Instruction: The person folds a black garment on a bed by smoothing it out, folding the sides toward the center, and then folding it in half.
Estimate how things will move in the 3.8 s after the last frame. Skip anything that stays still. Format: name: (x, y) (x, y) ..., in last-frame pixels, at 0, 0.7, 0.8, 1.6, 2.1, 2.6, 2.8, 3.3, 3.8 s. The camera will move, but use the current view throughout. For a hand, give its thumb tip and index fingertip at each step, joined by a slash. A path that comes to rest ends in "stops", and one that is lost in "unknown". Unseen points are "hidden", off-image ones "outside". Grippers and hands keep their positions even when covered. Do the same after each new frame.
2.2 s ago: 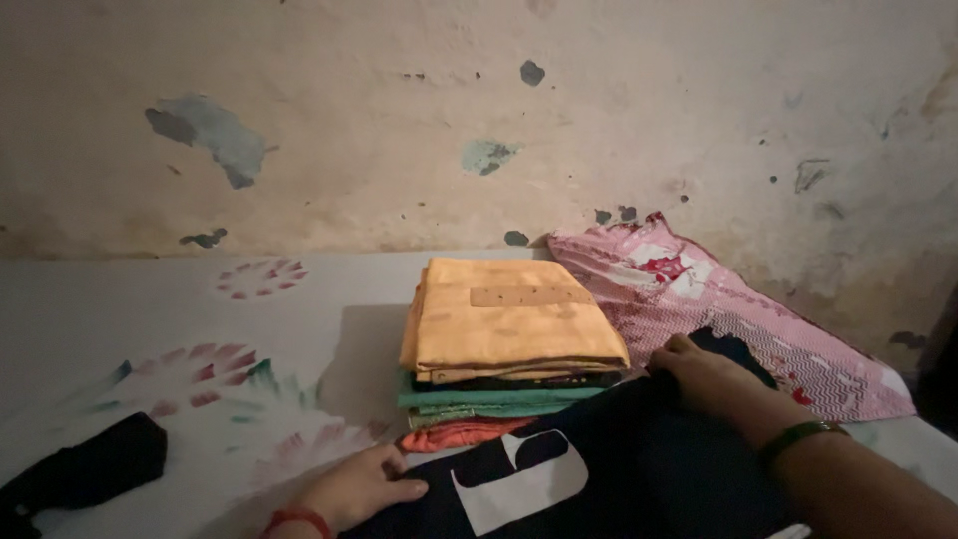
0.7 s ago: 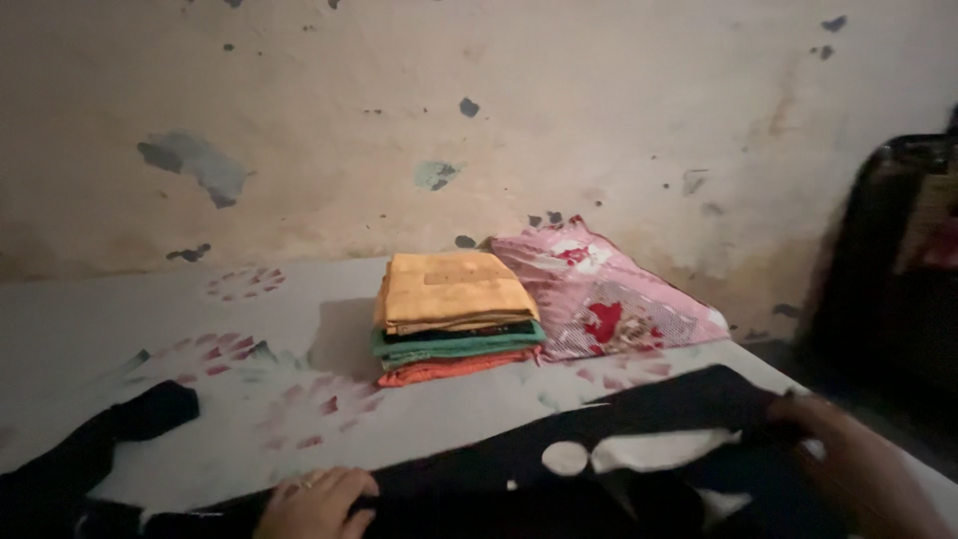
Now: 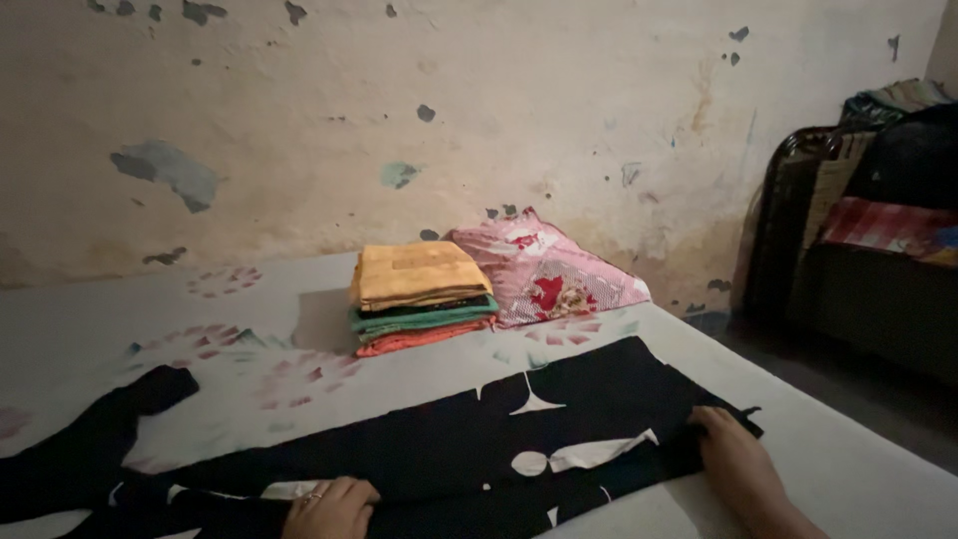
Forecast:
black garment with white pattern: (389, 472) (363, 457) (368, 453) (383, 463) (377, 484) (379, 492) (380, 498) (361, 498) (364, 512)
left hand: (369, 515)/(372, 505) (390, 512)/(392, 489) (390, 510)/(391, 488) (384, 526)/(373, 509) (387, 536)/(370, 523) (396, 516)/(377, 511) (399, 515)/(376, 518) (463, 439)/(424, 413) (357, 472)/(338, 456)
right hand: (706, 446)/(694, 427) (584, 403)/(584, 367) (514, 406)/(521, 366) (635, 394)/(637, 358) (626, 395)/(623, 368) (488, 422)/(510, 387) (561, 418)/(582, 398) (568, 408)/(591, 379) (577, 418)/(587, 384)

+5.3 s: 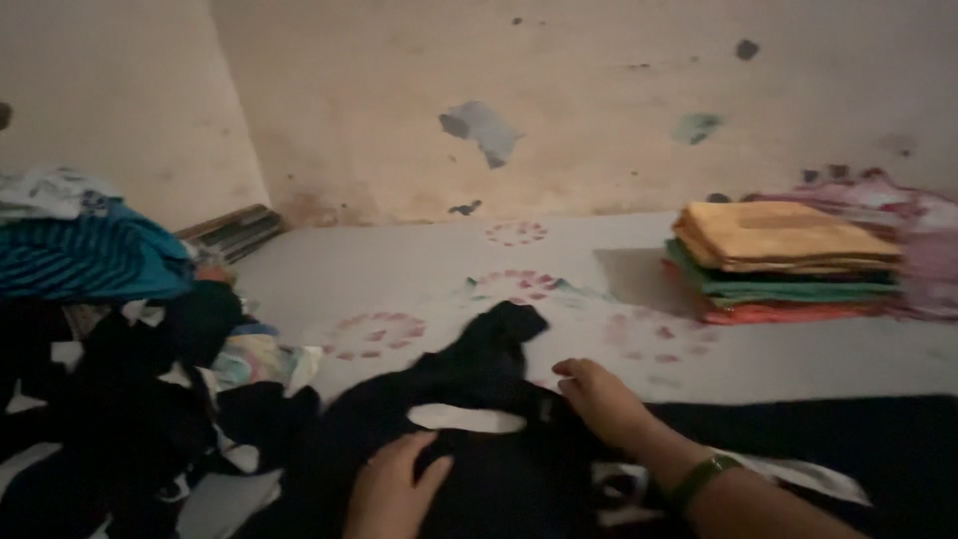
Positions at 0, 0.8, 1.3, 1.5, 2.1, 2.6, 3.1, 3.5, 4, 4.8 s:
black garment with white pattern: (704, 464) (627, 480) (635, 470) (617, 482) (634, 486) (647, 497) (650, 480) (625, 471) (600, 463) (613, 455)
left hand: (442, 454)/(429, 430) (401, 412)/(370, 413) (368, 406)/(347, 402) (288, 421)/(321, 430) (366, 458)/(335, 411) (375, 391)/(361, 374) (353, 430)/(355, 399) (345, 426)/(352, 395) (333, 415)/(321, 424) (335, 398)/(327, 393)
right hand: (561, 387)/(554, 374) (481, 392)/(498, 392) (450, 409)/(446, 397) (436, 423)/(397, 430) (521, 464)/(502, 432) (517, 466)/(502, 440) (516, 453)/(512, 440) (519, 454)/(499, 434) (508, 427)/(522, 437) (558, 426)/(563, 414)

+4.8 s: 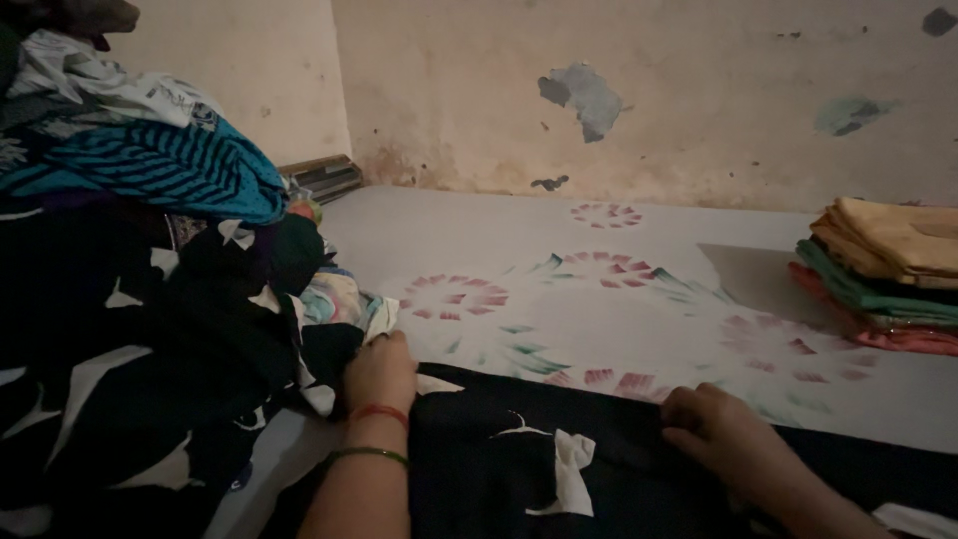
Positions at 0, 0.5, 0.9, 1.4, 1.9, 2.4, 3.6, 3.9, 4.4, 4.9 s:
black garment with white pattern: (733, 482) (793, 510) outside outside outside outside outside (744, 510) (692, 460) (692, 475)
left hand: (410, 359)/(401, 352) (490, 413)/(487, 388) (587, 481)/(583, 425) (547, 459)/(560, 454) (447, 448)/(441, 434) (394, 485)/(386, 490) (398, 425)/(410, 435) (493, 423)/(486, 409) (478, 348)/(483, 330) (459, 395)/(450, 392)
right hand: (663, 435)/(668, 422) (658, 442)/(651, 424) outside/(902, 528) outside outside outside (612, 344)/(602, 335) (680, 423)/(686, 392) (689, 432)/(673, 390) (678, 435)/(681, 383)

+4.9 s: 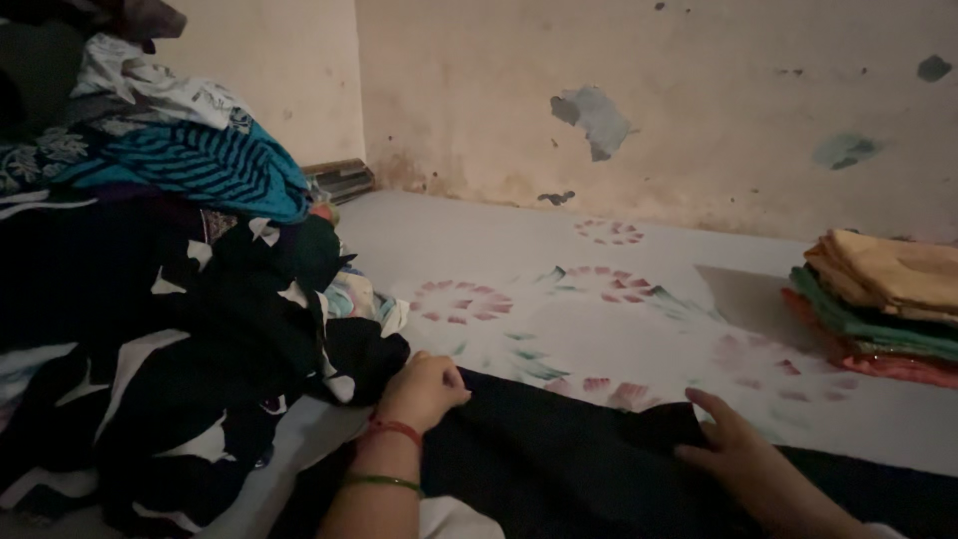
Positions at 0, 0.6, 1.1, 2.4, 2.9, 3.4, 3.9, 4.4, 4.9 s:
black garment with white pattern: (689, 487) (723, 525) outside (707, 522) (695, 511) (751, 533) outside outside outside
left hand: (467, 397)/(458, 394) (454, 383)/(424, 373) (443, 376)/(437, 361) (489, 406)/(485, 384) (461, 388)/(461, 373) (495, 381)/(460, 373) (754, 524)/(670, 495) outside outside
right hand: (676, 447)/(681, 398) (562, 526)/(580, 472) (591, 522)/(574, 485) (685, 470)/(678, 433) (665, 484)/(669, 443) (633, 477)/(674, 435) outside/(950, 535) outside outside

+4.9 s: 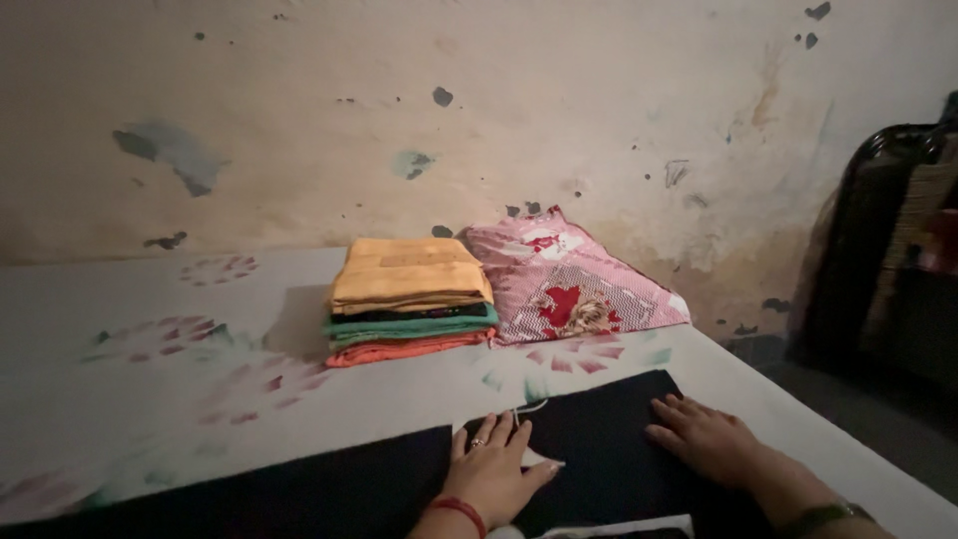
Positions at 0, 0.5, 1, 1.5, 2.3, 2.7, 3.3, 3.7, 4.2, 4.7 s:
black garment with white pattern: (434, 491) (516, 455) (528, 456) (451, 479) (435, 491) (370, 504) outside outside outside outside
left hand: (552, 465)/(526, 429) (532, 412)/(523, 405) (527, 409)/(521, 398) (637, 531)/(626, 502) outside/(647, 494) (679, 533)/(638, 480) outside/(47, 410) outside outside outside/(322, 505)
right hand: (664, 445)/(652, 417) (650, 381)/(645, 375) (642, 376)/(640, 360) (698, 500)/(687, 491) (677, 452)/(699, 441) (678, 414)/(666, 412) (14, 468)/(65, 411) (398, 445)/(435, 464) (495, 475)/(512, 470) (655, 508)/(674, 450)

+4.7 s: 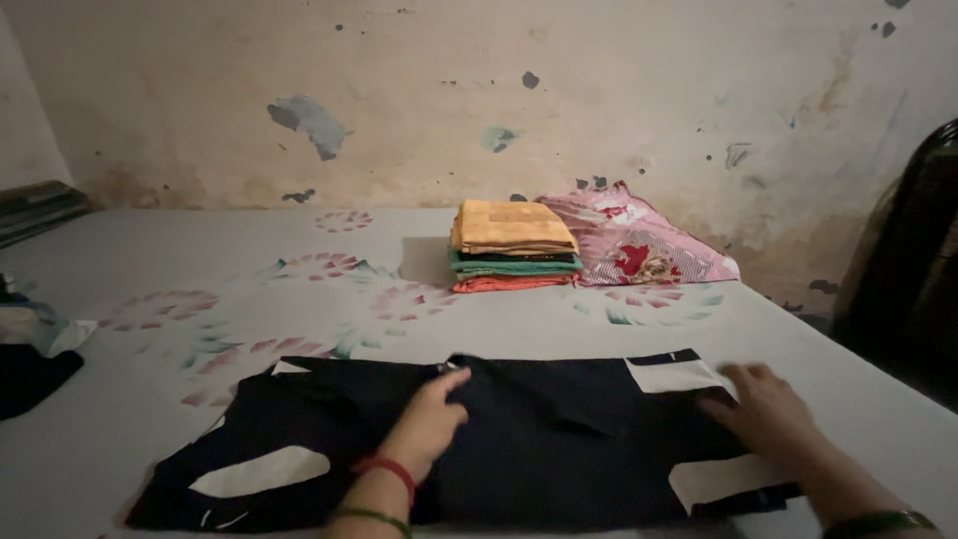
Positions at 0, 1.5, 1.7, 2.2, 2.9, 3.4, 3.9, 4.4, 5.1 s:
black garment with white pattern: (472, 442) (455, 428) (448, 425) (440, 425) (424, 429) (441, 426) (436, 432) (438, 437) (426, 427)
left hand: (465, 414)/(471, 373) (276, 419)/(267, 417) (295, 473)/(291, 441) (234, 456)/(222, 439) (190, 453)/(186, 438) (390, 426)/(360, 390) (319, 422)/(283, 386) (377, 421)/(343, 394) (446, 393)/(424, 364)
right hand: (705, 407)/(723, 370) (492, 432)/(503, 406) (482, 429)/(496, 398) (298, 432)/(295, 409) (308, 407)/(311, 401) (468, 416)/(480, 385) (483, 406)/(497, 367) (561, 395)/(574, 373) (597, 352)/(594, 363)

